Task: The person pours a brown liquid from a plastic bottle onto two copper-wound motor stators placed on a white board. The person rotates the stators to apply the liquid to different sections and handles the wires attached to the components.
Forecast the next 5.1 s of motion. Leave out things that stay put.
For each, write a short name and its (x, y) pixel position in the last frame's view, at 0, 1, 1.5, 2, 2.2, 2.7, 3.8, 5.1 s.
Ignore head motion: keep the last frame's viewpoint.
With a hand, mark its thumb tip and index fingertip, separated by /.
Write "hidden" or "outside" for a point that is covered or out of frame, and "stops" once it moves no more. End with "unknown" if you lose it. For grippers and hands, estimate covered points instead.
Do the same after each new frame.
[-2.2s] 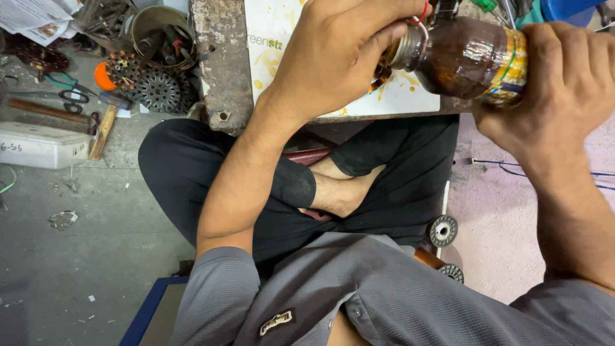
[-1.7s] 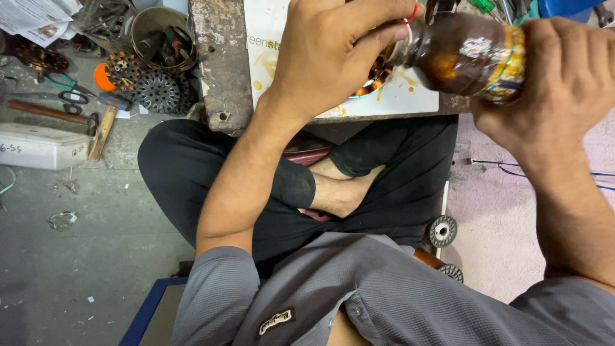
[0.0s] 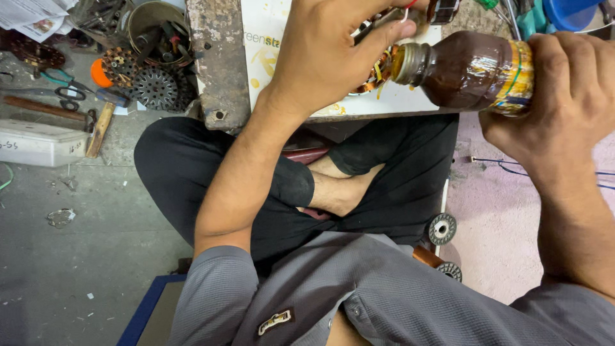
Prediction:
copper-wound stator with metal rim: (373, 69) (373, 72) (374, 71) (376, 68) (377, 66) (376, 67) (379, 67) (380, 53)
right hand: (517, 91)/(530, 59) (520, 91)/(535, 55) (513, 92)/(532, 57) (521, 94)/(534, 60) (520, 92)/(535, 58) (523, 85)/(541, 52) (524, 86)/(539, 55) (525, 91)/(539, 59)

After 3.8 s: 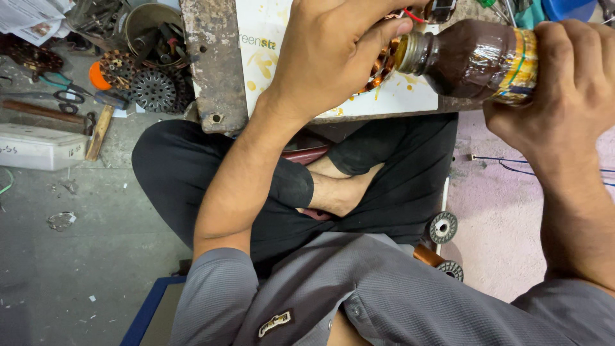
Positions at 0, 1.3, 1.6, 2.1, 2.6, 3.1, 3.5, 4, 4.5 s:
plastic bottle of brown liquid: (492, 62) (494, 65) (486, 72) (478, 78) (484, 72) (489, 69) (479, 76) (482, 73) (490, 65)
copper-wound stator with metal rim: (377, 65) (378, 50) (376, 70) (375, 66) (377, 67) (381, 66) (382, 64) (387, 60) (380, 62)
left hand: (403, 22)/outside (411, 32)/(416, 10) (406, 22)/(416, 4) (402, 19)/(418, 1) (400, 16)/outside (402, 16)/(424, 1) (395, 21)/(425, 3) (401, 24)/(424, 6) (413, 23)/(421, 4)
right hand: (523, 84)/(538, 52) (525, 89)/(539, 56) (526, 90)/(541, 57) (511, 89)/(533, 51) (509, 89)/(530, 53) (518, 92)/(533, 53) (513, 90)/(534, 52) (516, 85)/(541, 52) (525, 83)/(546, 52)

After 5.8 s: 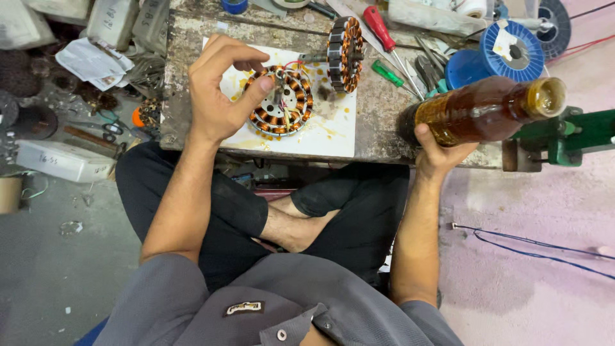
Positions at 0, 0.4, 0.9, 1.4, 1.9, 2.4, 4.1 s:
plastic bottle of brown liquid: (476, 111) (469, 106) (472, 106) (467, 109) (467, 104) (463, 109) (436, 115)
copper-wound stator with metal rim: (279, 101) (281, 104) (269, 65) (241, 51) (232, 57) (232, 55) (214, 40)
left hand: (273, 80)/(262, 59) (291, 99)/(280, 69) (269, 46)/(255, 29) (236, 31)/(225, 10) (228, 28)/(214, 12) (220, 28)/(216, 30) (113, 5)/(99, 17)
right hand: (420, 125)/(468, 100) (416, 124)/(465, 97) (418, 126)/(466, 101) (420, 126)/(471, 102) (421, 123)/(471, 99) (426, 122)/(475, 98) (431, 114)/(452, 103)

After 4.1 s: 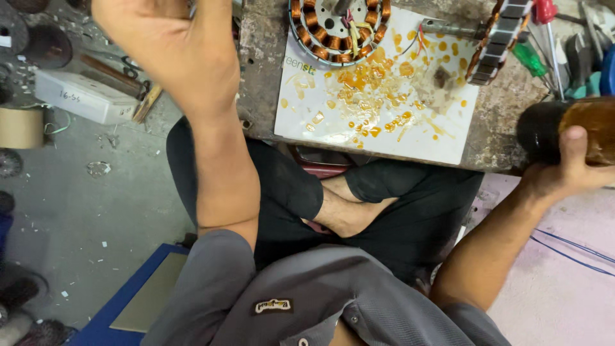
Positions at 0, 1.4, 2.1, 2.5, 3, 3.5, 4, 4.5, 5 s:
plastic bottle of brown liquid: (577, 131) (524, 121) (526, 122) (528, 127) (549, 105) outside stops
copper-wound stator with dark rim: (500, 37) (500, 37) (500, 37) (500, 37) (500, 37) (500, 37) (502, 10) (444, 94) (405, 83)
left hand: outside outside outside outside outside (355, 22)/(321, 34) (411, 92)/(409, 74) (420, 126)/(496, 94) (427, 102)/(443, 80)
right hand: (573, 129)/(599, 114) (554, 133)/(548, 107) (548, 132)/(552, 107) (541, 135)/(554, 112) (535, 114)/(589, 101) (469, 85)/(585, 51) (484, 51)/(567, 18) (533, 115)/(500, 56) (473, 85)/(531, 49)

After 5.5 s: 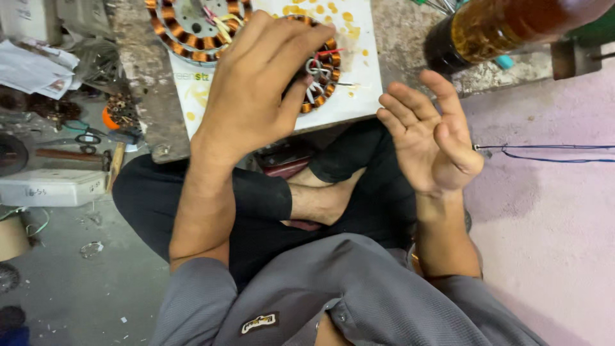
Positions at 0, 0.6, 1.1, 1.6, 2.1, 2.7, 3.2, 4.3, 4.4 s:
plastic bottle of brown liquid: (509, 24) (509, 24) (509, 24) (509, 24) outside (352, 88) (313, 98) (330, 86) (328, 92)
copper-wound stator with dark rim: (304, 65) (297, 63) (294, 63) (292, 61) (293, 67) (296, 84) (288, 76) stops
left hand: (301, 77)/(319, 39) (319, 65)/(305, 60) (321, 73)/(314, 49) (314, 64)/(312, 55) (308, 40)/(304, 38) (318, 52)/(303, 42) (320, 54)/(304, 52) (318, 46)/(302, 48) (320, 47)/(303, 49)
right hand: (445, 127)/(431, 76) (366, 132)/(391, 90) (370, 126)/(397, 71) (462, 84)/(492, 86) (450, 33)/(537, 5) (412, 95)/(439, 48) (412, 89)/(421, 48) (437, 86)/(436, 42) (438, 89)/(435, 47)

